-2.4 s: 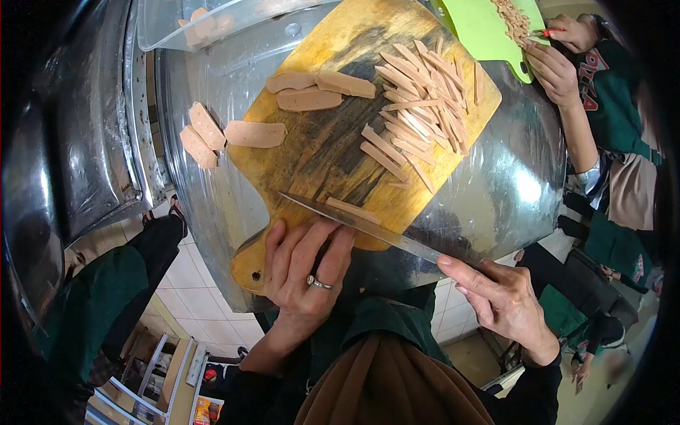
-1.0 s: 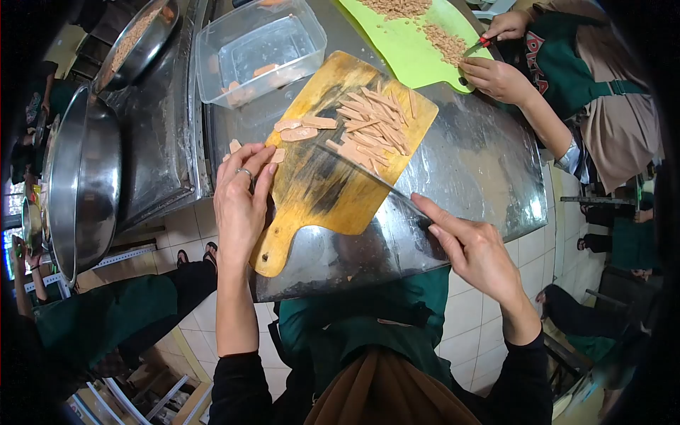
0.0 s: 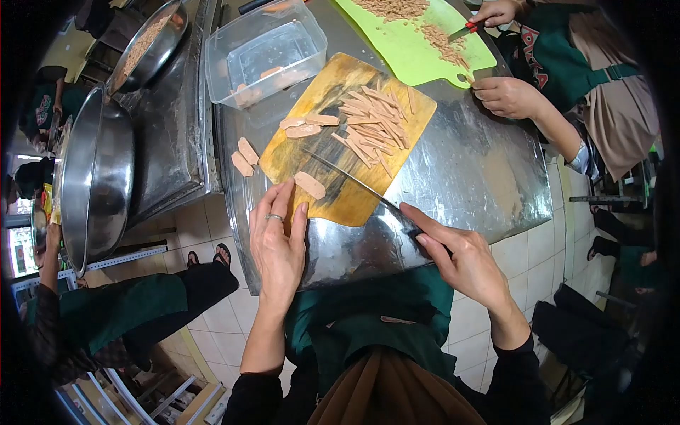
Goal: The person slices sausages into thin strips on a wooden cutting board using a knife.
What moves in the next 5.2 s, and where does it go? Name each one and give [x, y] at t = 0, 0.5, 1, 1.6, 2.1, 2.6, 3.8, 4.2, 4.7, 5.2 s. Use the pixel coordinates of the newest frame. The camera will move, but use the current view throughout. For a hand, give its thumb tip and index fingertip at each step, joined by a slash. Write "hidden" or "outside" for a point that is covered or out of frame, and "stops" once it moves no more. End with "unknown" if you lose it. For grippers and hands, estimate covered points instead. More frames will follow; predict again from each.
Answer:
kitchen knife with black handle: [374, 193] [357, 212] [343, 209] [339, 204] [329, 201] [333, 188] [314, 186] [327, 210] [374, 167] [368, 188]
flat oblong sausage slice: [303, 131] [303, 131] [303, 131] [303, 131] [303, 131] [303, 131] [303, 131] [303, 131] [305, 130] [317, 168]
left hand: [302, 207]/[289, 182] [309, 209]/[305, 183] [308, 215]/[306, 187] [308, 216]/[305, 190] [308, 215]/[304, 188] [308, 216]/[302, 187] [303, 213]/[299, 189] [262, 194]/[261, 177] [298, 136]/[294, 128] [327, 215]/[321, 198]
right hand: [424, 240]/[409, 211] [407, 257]/[385, 220] [399, 263]/[372, 215] [392, 256]/[371, 214] [378, 243]/[354, 202] [383, 238]/[358, 196] [364, 228]/[335, 186] [377, 257]/[351, 216] [415, 225]/[405, 185] [410, 240]/[397, 205]

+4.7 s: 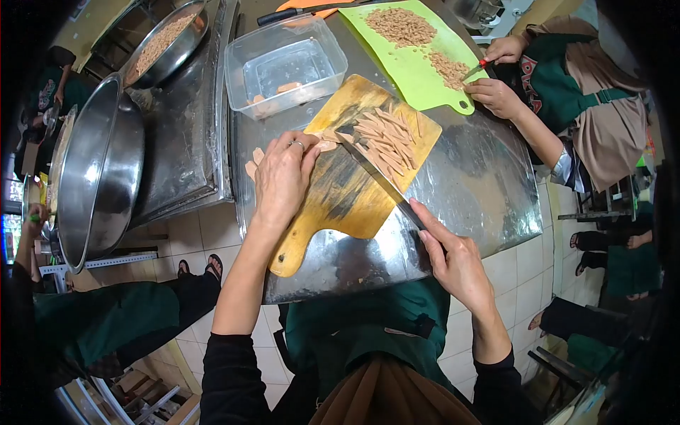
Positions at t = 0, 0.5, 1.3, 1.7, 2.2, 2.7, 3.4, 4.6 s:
kitchen knife with black handle: [388, 183] [381, 202] [370, 199] [368, 210] [364, 221] [349, 190] [349, 212] [359, 220]
flat oblong sausage slice: [322, 145] [334, 182] [345, 205] stops
left hand: [316, 150]/[312, 142] [341, 227]/[336, 210] [340, 217]/[328, 196] [341, 221]/[334, 201] [340, 223]/[338, 205] [338, 227]/[339, 206] stops
right hand: [423, 236]/[416, 199] [418, 250]/[407, 218] [407, 245]/[395, 211] [412, 262]/[397, 222] [414, 277]/[395, 232] [395, 237]/[378, 194] [398, 256]/[380, 216] [401, 267]/[385, 226]

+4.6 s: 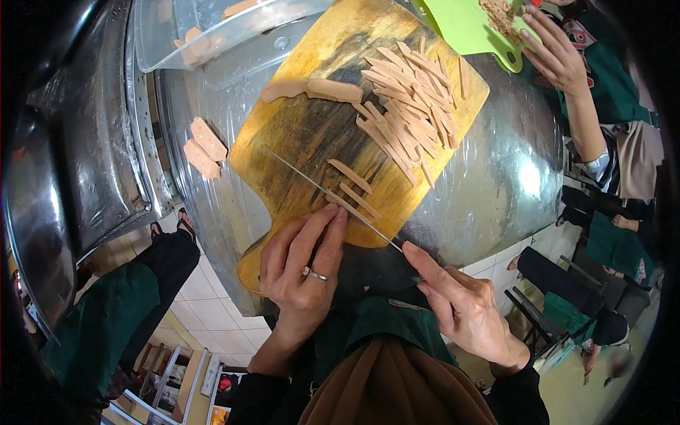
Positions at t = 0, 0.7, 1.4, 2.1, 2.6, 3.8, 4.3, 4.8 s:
kitchen knife with black handle: [367, 222] [363, 200] [412, 173] [421, 209] [412, 207] [387, 214] [361, 173] [388, 203]
flat oblong sausage slice: [335, 91] [335, 91] [329, 83] [357, 172] [360, 178] stops
left hand: [333, 230]/[339, 213] [321, 234]/[319, 223] [328, 89]/[324, 64] [346, 208]/[329, 176] [359, 231]/[358, 201] [342, 221]/[351, 190] [346, 218]/[358, 182] [345, 216]/[353, 183]
right hand: [421, 288]/[408, 244] [422, 267]/[415, 222] [449, 242]/[445, 197] [453, 272]/[454, 237] [451, 268]/[449, 233] [448, 300]/[435, 243] [430, 247]/[415, 185] [444, 274]/[437, 224]

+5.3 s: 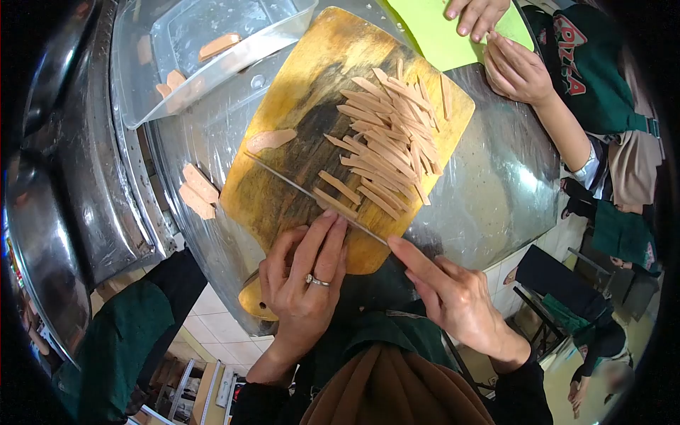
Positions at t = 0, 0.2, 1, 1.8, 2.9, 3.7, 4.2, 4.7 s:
kitchen knife with black handle: [346, 217] [356, 199] [367, 232] [373, 230] [397, 225] [375, 242] [383, 254] [352, 224]
thin irregular sausage slice: [271, 139] [271, 139] [271, 139] [271, 139] [329, 239] [347, 229] stops
left hand: [335, 246]/[338, 219] [334, 248]/[338, 218] [332, 249]/[333, 224] [311, 248]/[313, 238] [345, 247]/[331, 227] [345, 248]/[334, 237] [352, 245]/[339, 234] [350, 242]/[338, 231]
right hand: [417, 280]/[395, 238] [418, 270]/[403, 224] [425, 293]/[413, 253] [434, 289]/[421, 254] [439, 280]/[433, 245] [425, 289]/[417, 259] [431, 308]/[424, 281] [414, 281]/[401, 245]

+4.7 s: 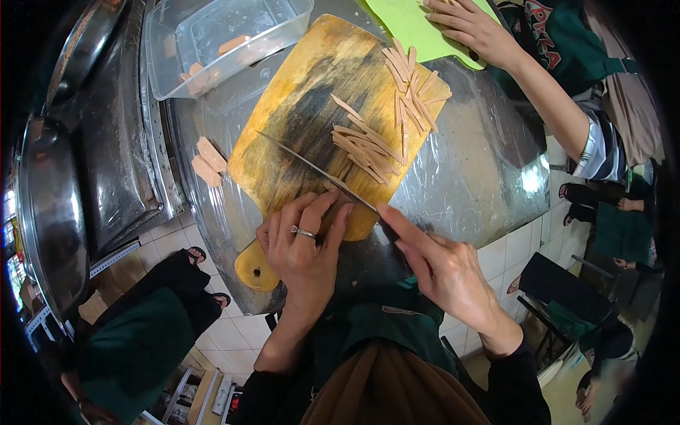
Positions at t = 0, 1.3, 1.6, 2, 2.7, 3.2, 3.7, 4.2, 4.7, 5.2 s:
kitchen knife with black handle: [343, 188] [334, 169] [348, 202] [359, 180] [369, 179] [352, 215] [352, 230] [339, 231] [336, 202] [345, 225]
flat oblong sausage slice: [211, 154] [211, 154] [211, 154] [212, 152] [327, 201] [319, 199] [320, 204] [318, 213] [319, 207] [322, 207]
left hand: [343, 209]/[330, 194] [340, 206]/[331, 193] [304, 205]/[293, 197] [206, 159]/[185, 133] [331, 217]/[323, 197] [321, 227]/[318, 202] [319, 229]/[317, 206] [320, 235]/[317, 216] [321, 228]/[317, 205] [321, 227]/[316, 205]
right hand: [405, 248]/[387, 203] [390, 231]/[372, 182] [412, 266]/[394, 227] [415, 244]/[400, 205] [419, 240]/[406, 201] [411, 276]/[397, 233] [410, 306]/[390, 251] [406, 299]/[378, 248] [400, 268]/[382, 215] [408, 289]/[386, 242]

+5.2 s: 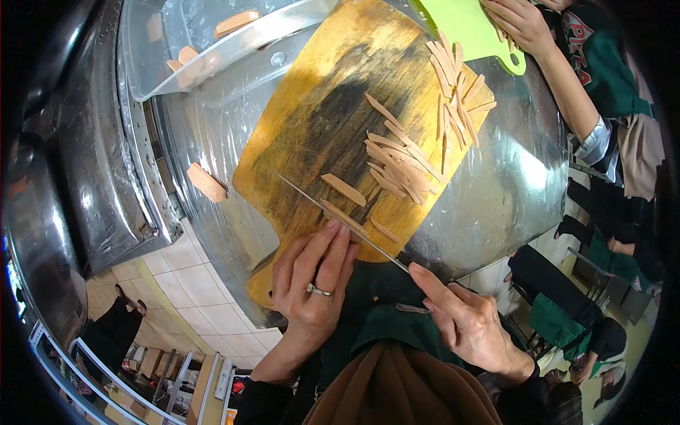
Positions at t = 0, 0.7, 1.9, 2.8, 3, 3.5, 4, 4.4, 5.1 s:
kitchen knife with black handle: [369, 242] [358, 229] [364, 196] [388, 223] [385, 233] [379, 246] [374, 244] [333, 205] [378, 274]
flat oblong sausage slice: [343, 221] [341, 222] [341, 223] [345, 230] [347, 227] [345, 222] [345, 221] [344, 220] [354, 245]
left hand: [343, 245]/[343, 227] [344, 243]/[341, 226] [342, 247]/[339, 229] [327, 257]/[331, 244] [335, 258]/[344, 243] [336, 254]/[348, 234] [335, 253]/[344, 235] [335, 251]/[346, 233] [332, 222]/[336, 194]
right hand: [431, 309]/[415, 266] [422, 293]/[410, 250] [420, 257]/[404, 207] [430, 281]/[425, 237] [433, 291]/[430, 252] [431, 305]/[423, 270] [424, 305]/[416, 268] [401, 268]/[383, 223] [431, 312]/[420, 294]

